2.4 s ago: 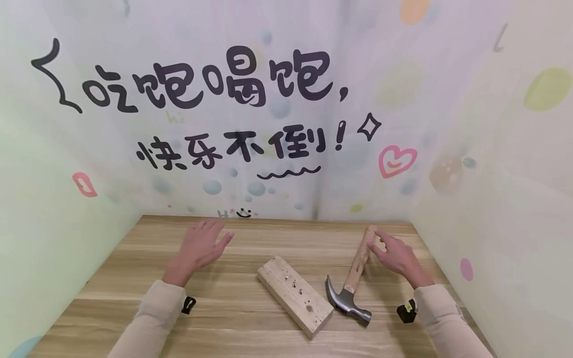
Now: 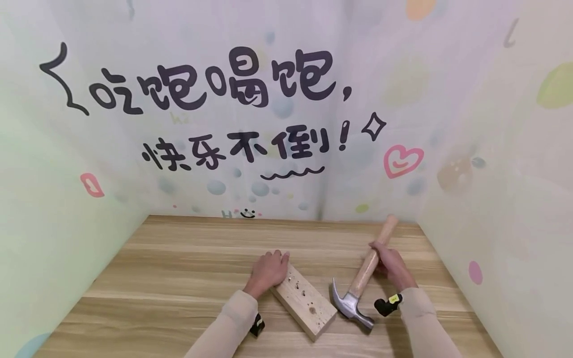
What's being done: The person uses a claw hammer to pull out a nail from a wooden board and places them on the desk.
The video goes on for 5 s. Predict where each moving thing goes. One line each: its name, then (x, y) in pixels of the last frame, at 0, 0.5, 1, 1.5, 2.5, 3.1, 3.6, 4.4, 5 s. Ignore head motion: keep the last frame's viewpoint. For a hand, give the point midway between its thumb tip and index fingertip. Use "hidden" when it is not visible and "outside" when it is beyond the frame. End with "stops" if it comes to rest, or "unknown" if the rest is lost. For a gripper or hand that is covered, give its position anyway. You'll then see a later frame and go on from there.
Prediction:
claw hammer with wooden handle: (365, 272) (372, 268) (365, 263) (338, 256) (299, 255) (297, 252) stops
right hand: (369, 248) (375, 237) (361, 235) (323, 240) (273, 242) (272, 238) (272, 238) (271, 233) (274, 232)

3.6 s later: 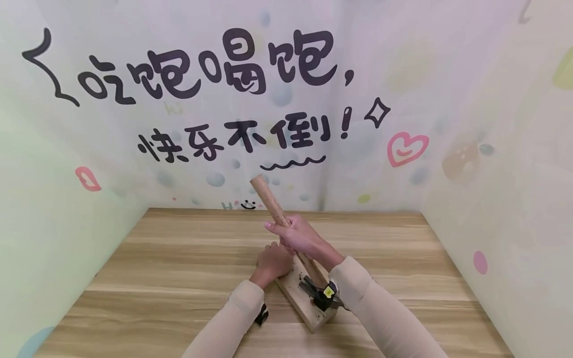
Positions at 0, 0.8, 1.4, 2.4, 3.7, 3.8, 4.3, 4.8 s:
claw hammer with wooden handle: (296, 246) (295, 243) (298, 242) (302, 243) (320, 249) (328, 253) (337, 262) (336, 263)
right hand: (271, 231) (270, 226) (274, 225) (281, 226) (301, 238) (309, 242) (320, 257) (318, 265)

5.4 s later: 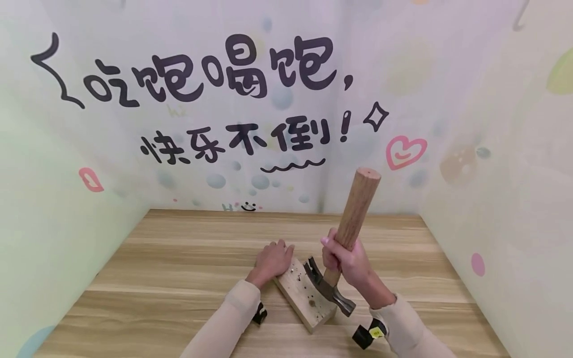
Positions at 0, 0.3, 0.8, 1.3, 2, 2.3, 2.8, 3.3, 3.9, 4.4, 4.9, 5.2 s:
claw hammer with wooden handle: (342, 247) (341, 239) (338, 233) (335, 231) (333, 235) (331, 239) (328, 244) (327, 248) stops
small metal nail: (312, 268) (311, 266) (307, 261) (302, 260) (300, 262) (299, 263) (288, 258) (270, 256) (252, 259) (249, 264) stops
left hand: (288, 246) (283, 242) (291, 257) (301, 268) (301, 269) (300, 268) (289, 264) (270, 261) (252, 267) (245, 271) stops
right hand: (327, 246) (326, 240) (322, 232) (318, 231) (315, 235) (314, 238) (312, 243) (311, 247) (308, 250) stops

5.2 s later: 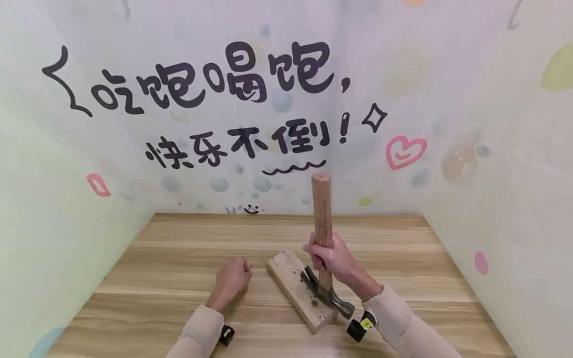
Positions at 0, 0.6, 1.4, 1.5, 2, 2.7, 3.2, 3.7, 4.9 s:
claw hammer with wooden handle: (324, 250) (324, 250) (322, 250) (322, 250) (323, 249) (314, 246) (305, 245) (302, 241) (302, 240)
left hand: (248, 273) (248, 274) (268, 255) (272, 253) (282, 252) (288, 249) stops
right hand: (308, 251) (307, 252) (306, 251) (306, 251) (307, 250) (299, 247) (286, 242) (283, 236) (286, 234)

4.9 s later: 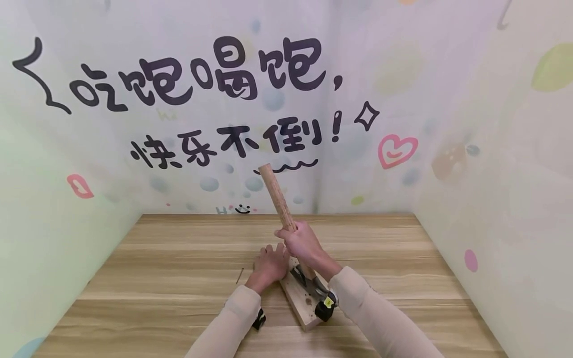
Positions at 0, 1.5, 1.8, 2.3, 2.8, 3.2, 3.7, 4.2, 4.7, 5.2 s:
claw hammer with wooden handle: (295, 241) (316, 246) (316, 247) (317, 248) (317, 248) (318, 247) (320, 240) (322, 232) stops
small metal nail: hidden (302, 271) (302, 272) (302, 272) (303, 272) (302, 271) (302, 265) (300, 259) (299, 254) (296, 255)
left hand: (284, 249) (285, 249) (285, 249) (286, 249) (285, 248) (282, 247) (281, 246) (288, 253) (298, 262) (297, 265)
right hand: (278, 235) (300, 248) (299, 250) (300, 250) (300, 250) (301, 247) (303, 241) (306, 233) stops

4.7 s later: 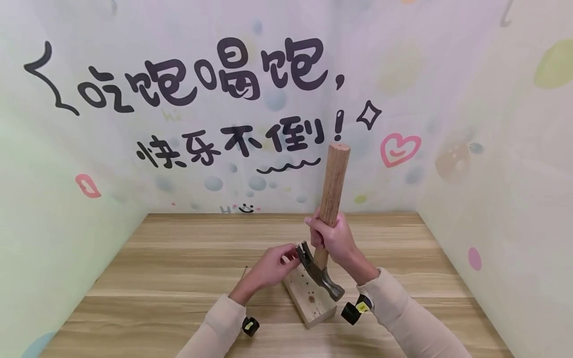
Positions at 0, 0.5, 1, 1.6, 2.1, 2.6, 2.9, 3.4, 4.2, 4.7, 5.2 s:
claw hammer with wooden handle: (327, 225) (326, 227) (324, 231) (321, 238) (321, 240) stops
small metal nail: (302, 252) (299, 253) (298, 256) (283, 251) (268, 250) (257, 252) (246, 255) (239, 263) stops
left hand: (300, 260) (300, 263) (298, 262) (283, 258) (269, 256) (258, 258) (247, 261) (238, 269) stops
right hand: (310, 225) (310, 227) (308, 231) (305, 237) (305, 239) (304, 240) (303, 241) stops

